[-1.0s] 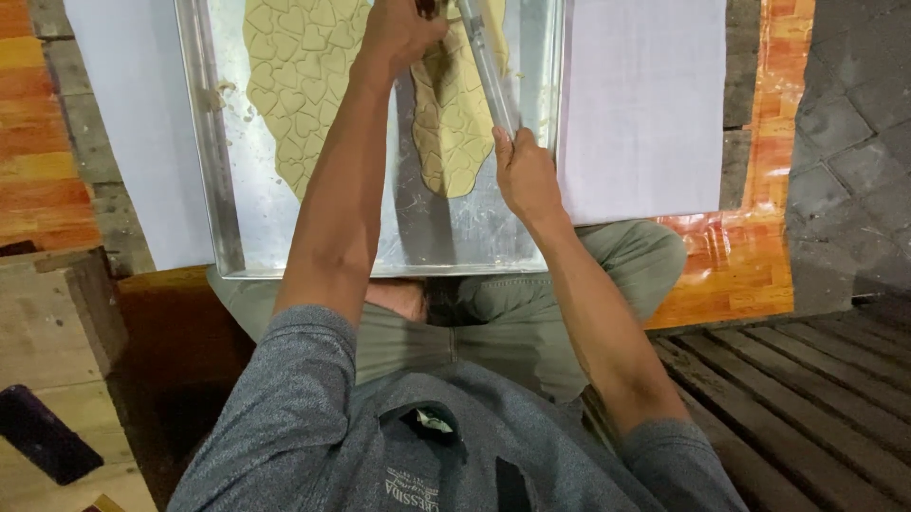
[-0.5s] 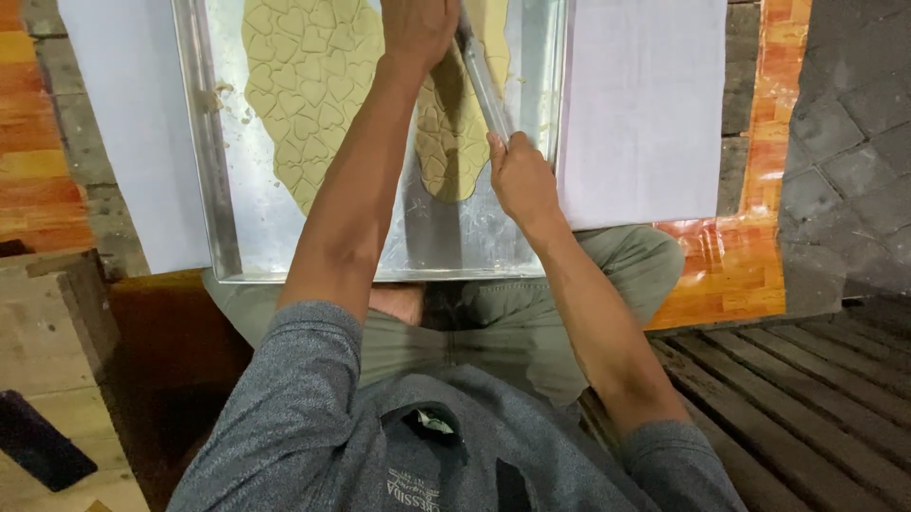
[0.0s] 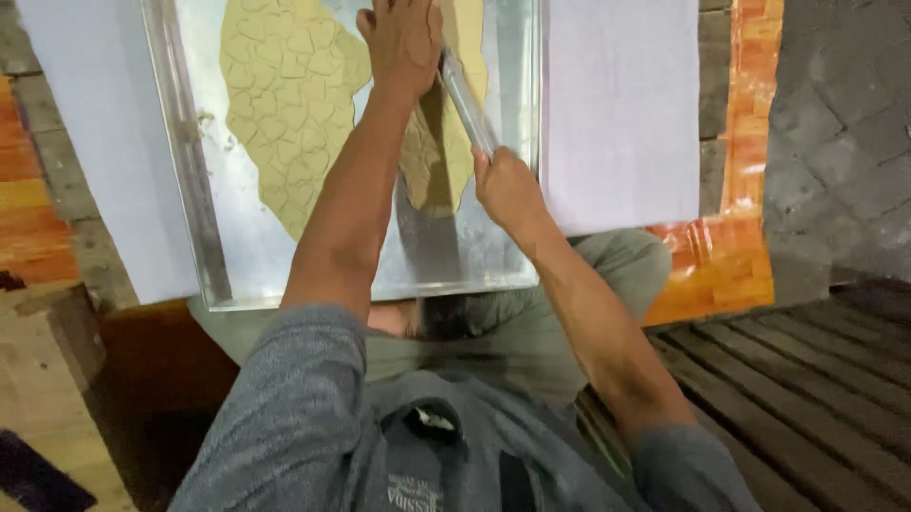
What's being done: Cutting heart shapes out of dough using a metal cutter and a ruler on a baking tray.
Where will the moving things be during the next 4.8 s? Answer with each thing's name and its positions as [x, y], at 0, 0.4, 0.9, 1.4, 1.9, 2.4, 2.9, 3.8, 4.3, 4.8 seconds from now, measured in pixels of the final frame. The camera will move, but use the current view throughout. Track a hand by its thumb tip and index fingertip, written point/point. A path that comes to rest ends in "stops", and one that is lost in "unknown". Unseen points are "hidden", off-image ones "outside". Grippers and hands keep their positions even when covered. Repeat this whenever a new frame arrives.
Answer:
small metal heart cutter: [421, 26] [427, 31] [427, 39] [437, 39] [447, 40] [449, 39] [453, 36] [455, 42] [456, 45] [449, 27]
long metal ruler: [464, 97] [461, 76] [485, 86] [543, 103] [544, 103] [529, 101] [489, 93] [486, 94] [541, 117] [558, 114]
left hand: outside [388, 23]/outside [417, 57]/[419, 12] [420, 31]/[403, 4] [446, 58]/[448, 25] [445, 57]/[450, 29] [431, 35]/[429, 48] [433, 53]/[425, 45] [449, 58]/[456, 36] [457, 40]/[446, 26]
right hand: [478, 137]/[490, 163] [484, 153]/[496, 179] [497, 149]/[503, 176] [538, 174]/[529, 204] [539, 171]/[528, 200] [527, 172]/[526, 204] [498, 167]/[506, 192] [493, 161]/[505, 184] [531, 194]/[520, 216] [543, 186]/[523, 209]

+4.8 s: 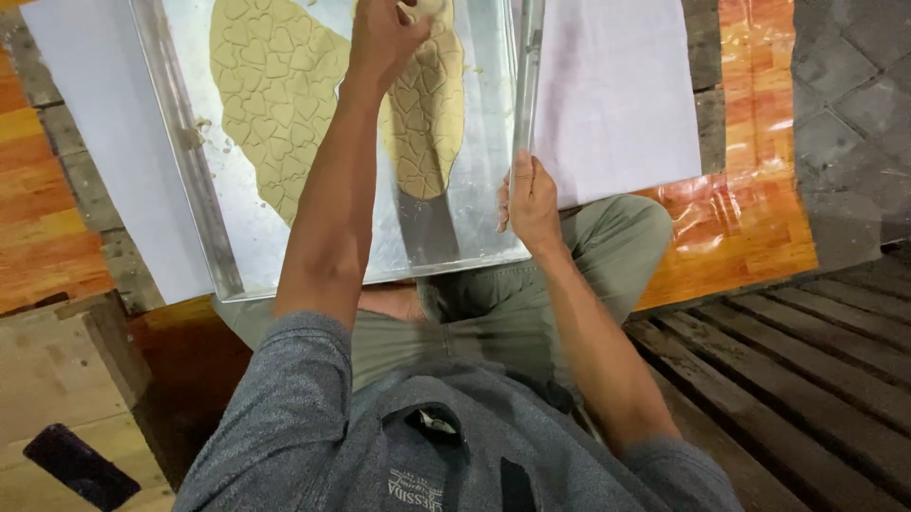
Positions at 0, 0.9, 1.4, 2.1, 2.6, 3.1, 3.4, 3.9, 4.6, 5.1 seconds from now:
small metal heart cutter: [417, 10] [439, 10] hidden hidden hidden [445, 19] [446, 11] [413, 9] [421, 17] [418, 23]
long metal ruler: [528, 80] [508, 79] [473, 67] [469, 66] [463, 67] [535, 58] [543, 60] [543, 66] [466, 63] [458, 67]
left hand: [427, 21]/[414, 9] outside/[413, 21] outside [424, 5]/[412, 18] [392, 32]/[397, 33] [443, 39]/[434, 5] [446, 30]/[438, 15] [424, 26]/[412, 9] [413, 5]/[412, 10] [405, 12]/[405, 20]
right hand: [521, 154]/[507, 182] [507, 151]/[499, 181] [482, 134]/[493, 159] [477, 140]/[494, 158] [480, 144]/[497, 162] [522, 135]/[514, 155] [533, 129]/[519, 153] [535, 124]/[519, 151] [482, 131]/[500, 149] [475, 131]/[496, 146]

